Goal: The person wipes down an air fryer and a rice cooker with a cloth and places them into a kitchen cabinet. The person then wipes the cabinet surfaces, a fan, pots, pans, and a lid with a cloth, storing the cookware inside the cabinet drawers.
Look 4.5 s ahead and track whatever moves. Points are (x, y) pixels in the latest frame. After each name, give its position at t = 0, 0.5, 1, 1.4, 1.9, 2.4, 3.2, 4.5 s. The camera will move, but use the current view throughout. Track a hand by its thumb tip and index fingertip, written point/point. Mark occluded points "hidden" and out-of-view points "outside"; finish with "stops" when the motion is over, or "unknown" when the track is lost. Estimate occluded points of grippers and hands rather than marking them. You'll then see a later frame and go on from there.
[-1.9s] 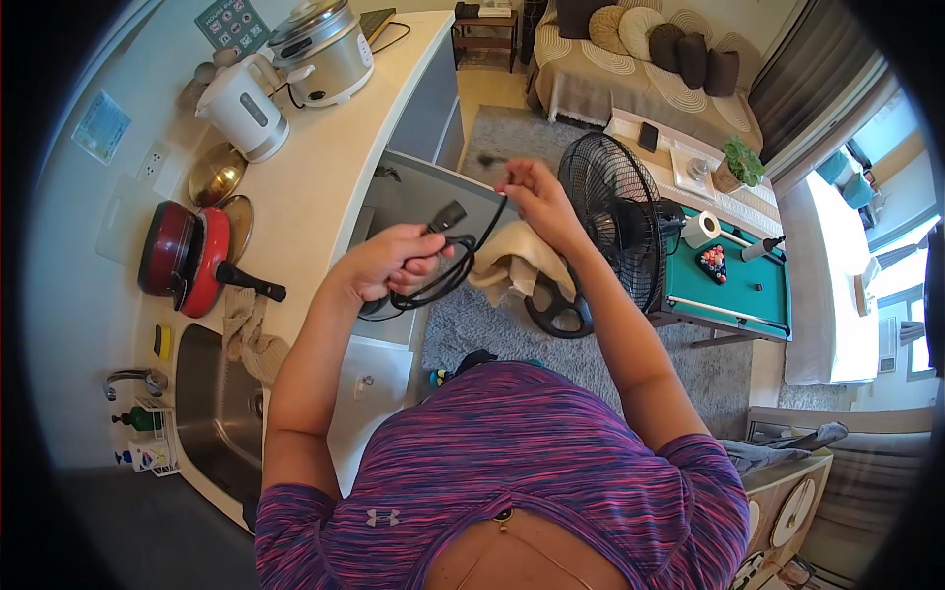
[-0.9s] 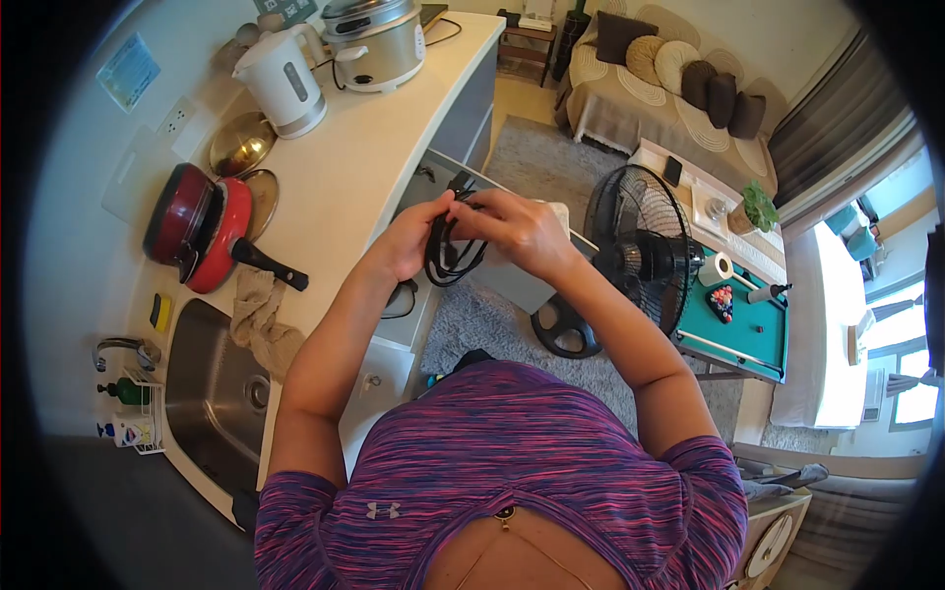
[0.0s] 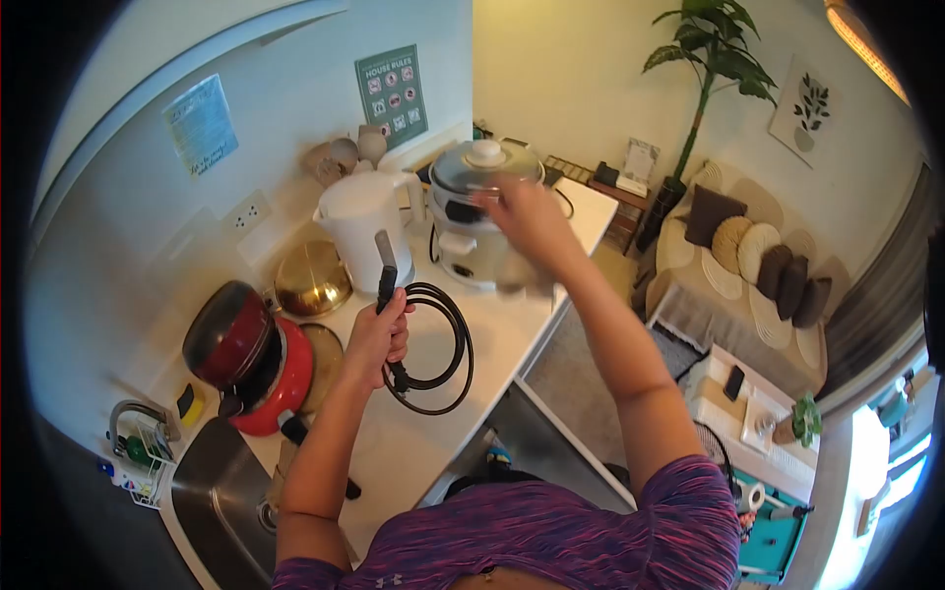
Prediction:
black power cord: (427, 344) (437, 145) (485, 195) hidden hidden hidden hidden hidden
cream cleaning cloth: (523, 271) (541, 169) (582, 170) (523, 184) (524, 194) (555, 200) (631, 320) (494, 453)
white rice cooker: (484, 239) (484, 239) (484, 239) (484, 239) (484, 239) (490, 228) (534, 330) (454, 454)
steel rice cooker lid with white knob: (486, 167) (495, 114) (533, 121) (476, 165) (475, 174) (481, 181) (526, 267) (436, 448)
left hand: (401, 286)/(410, 307) (413, 98)/(419, 117) (480, 169)/(471, 178) (426, 180)/(421, 175) (446, 244)/(434, 231) (439, 219)/(440, 239) (439, 331)/(461, 337) (386, 475)/(397, 470)
right hand: (475, 200)/(487, 193) (516, 99)/(526, 102) (550, 100)/(557, 101) (478, 141)/(485, 136) (470, 152)/(482, 146) (518, 140)/(511, 159) (598, 204)/(571, 220) (467, 400)/(473, 412)

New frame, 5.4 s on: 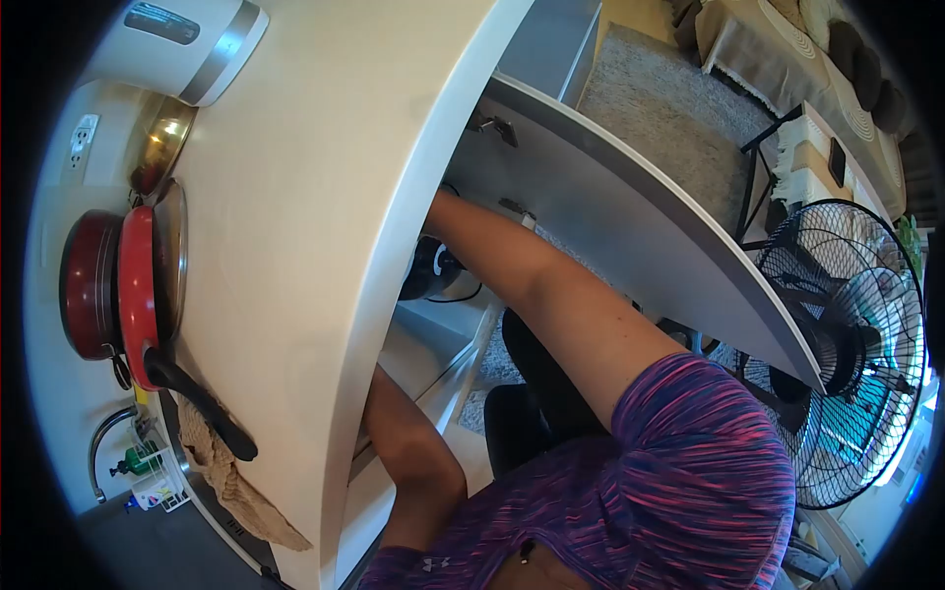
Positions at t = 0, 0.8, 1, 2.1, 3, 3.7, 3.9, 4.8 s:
cream cleaning cloth: hidden (518, 318) (571, 425) outside outside (579, 103) (755, 148) (758, 323)
white cabinet door: (642, 236) (642, 236) (642, 236) (619, 237) (449, 349) (502, 267) stops
black standing fan: (839, 354) (839, 354) (839, 354) (839, 354) (839, 354) (839, 354) (839, 354) (855, 388)
left hand: (332, 301)/(338, 295) (452, 344)/(456, 336) (516, 436)/(527, 414) outside outside outside (758, 28)/(745, 64) (774, 266)/(773, 283)
right hand: (358, 151)/(368, 149) (468, 250)/(466, 260) (481, 358)/(489, 376) (749, 312)/(775, 266) (461, 554)/(464, 496) unknown

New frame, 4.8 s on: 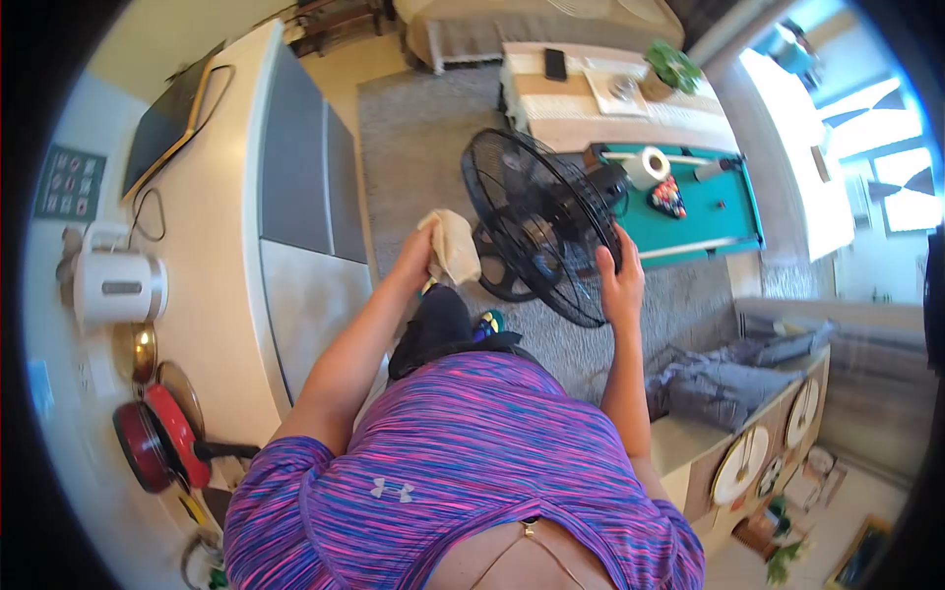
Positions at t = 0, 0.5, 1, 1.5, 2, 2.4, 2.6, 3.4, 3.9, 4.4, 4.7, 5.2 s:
cream cleaning cloth: (452, 246) (437, 199) (388, 58) (203, 110) (255, 50) (225, 251) (266, 84) (278, 163) (293, 203) (279, 246) (273, 231) (280, 112)
black standing fan: (543, 224) (546, 218) (528, 206) stops
left hand: (431, 215)/(449, 219) (404, 178)/(418, 182) (335, 61)/(358, 67) (204, 105)/(194, 116) (260, 57)/(241, 63) (221, 234)/(214, 248) (271, 81)/(251, 93) (276, 131)/(276, 152) (279, 170)/(284, 194) (262, 223)/(265, 246) (259, 207)/(252, 217) (271, 89)/(270, 94)
right hand: (600, 245)/(617, 225) (575, 193)/(588, 165) (392, 55)/(392, 44) (227, 54)/(221, 62) (235, 33)/(231, 42) (263, 36)/(261, 45) (285, 46)/(275, 60) (243, 125)/(225, 147) stops

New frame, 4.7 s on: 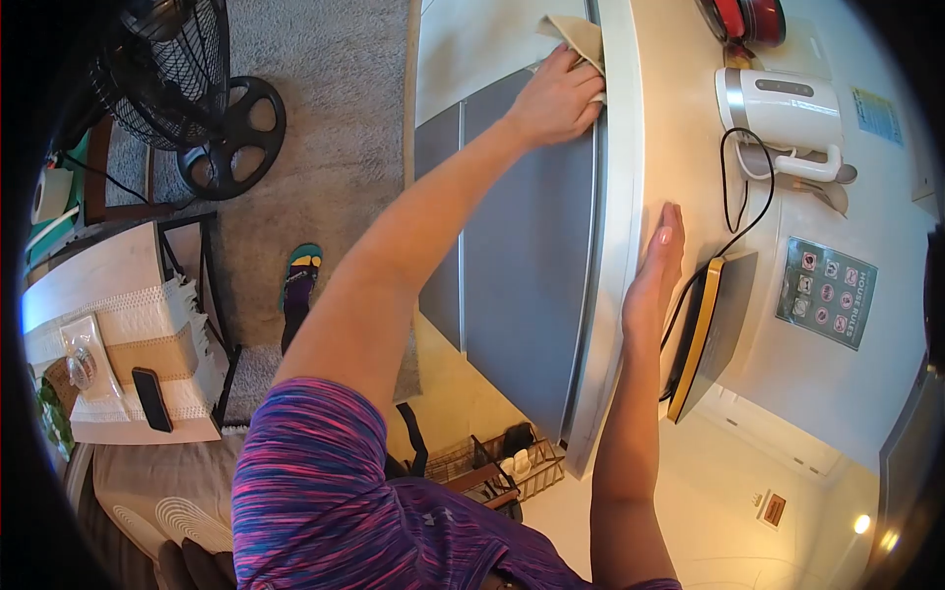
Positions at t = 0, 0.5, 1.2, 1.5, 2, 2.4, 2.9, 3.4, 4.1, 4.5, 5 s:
cream cleaning cloth: (574, 44) (548, 304) (558, 247) (562, 223) (539, 325) (503, 350) (479, 259) (507, 82) (468, 204) (488, 115) (465, 296)
left hand: (595, 96)/(610, 79) (570, 350)/(570, 342) (601, 80)/(605, 58) (591, 286)/(584, 275) (558, 299)/(562, 275) (515, 331)/(502, 311) (489, 248)/(483, 231) (506, 77)/(503, 72) (477, 194)/(465, 187) (507, 104)/(493, 91) (466, 272)/(465, 269)

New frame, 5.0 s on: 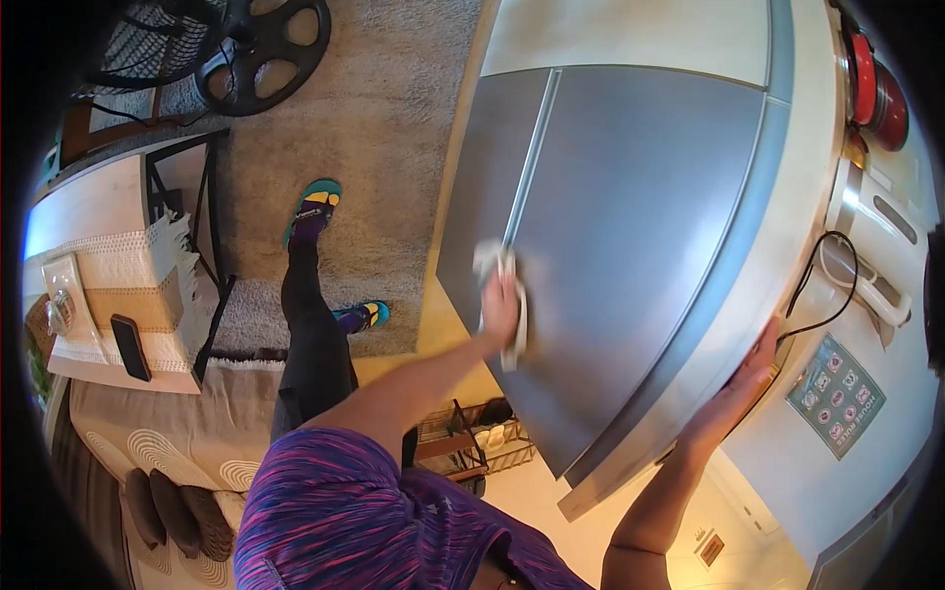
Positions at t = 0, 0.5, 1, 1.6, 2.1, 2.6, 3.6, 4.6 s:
cream cleaning cloth: (501, 295) (533, 97) (468, 345) (449, 275) (471, 113) (521, 208) (672, 166) (704, 151)
gray upper drawer: (628, 258) (628, 258) (628, 258) (628, 258) (628, 258) (628, 258) (584, 277) (490, 288)
left hand: (509, 269)/(508, 263) (532, 136)/(545, 116) (474, 333)/(482, 322) (461, 233)/(468, 231) (486, 103)/(487, 102) (530, 211)/(540, 214) (669, 260)/(689, 252) (591, 268)/(635, 302)
right hand: (775, 366)/(772, 317) (771, 351)/(774, 309) (755, 348)/(777, 315) (782, 429)/(790, 415) (784, 415)/(791, 406) (770, 377)/(774, 326) (571, 369)/(623, 380) (493, 451)/(527, 470)

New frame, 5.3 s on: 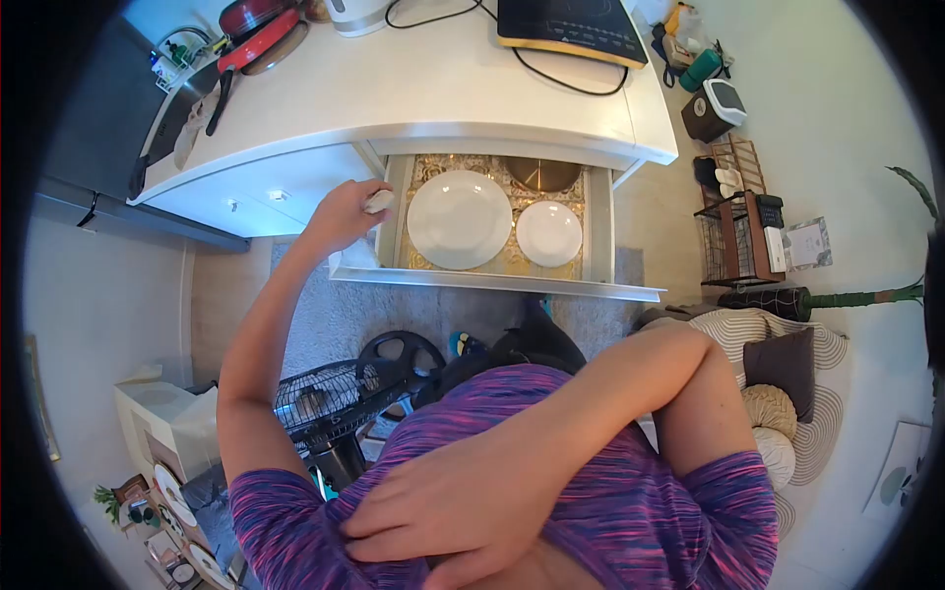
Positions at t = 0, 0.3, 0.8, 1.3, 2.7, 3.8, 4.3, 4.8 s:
cream cleaning cloth: (369, 214) (346, 230) (352, 209) (409, 144) (420, 107) (419, 96) (450, 52) (619, 96)
gold pot with handles: hidden hidden (315, 4) (315, 4) outside (211, 10) (417, 48) (560, 69)
left hand: (389, 213)/(390, 192) (365, 218)/(366, 193) (368, 207)/(367, 183) (423, 144)/(422, 122) outside (178, 47)/(191, 33) (358, 89)/(386, 82) (439, 76)/(468, 66)
right hand: (447, 577)/(368, 539) (441, 559)/(355, 548) (358, 585)/(329, 577) outside (425, 130)/(423, 81) (418, 103)/(425, 66) (447, 5)/outside (603, 61)/(610, 38)

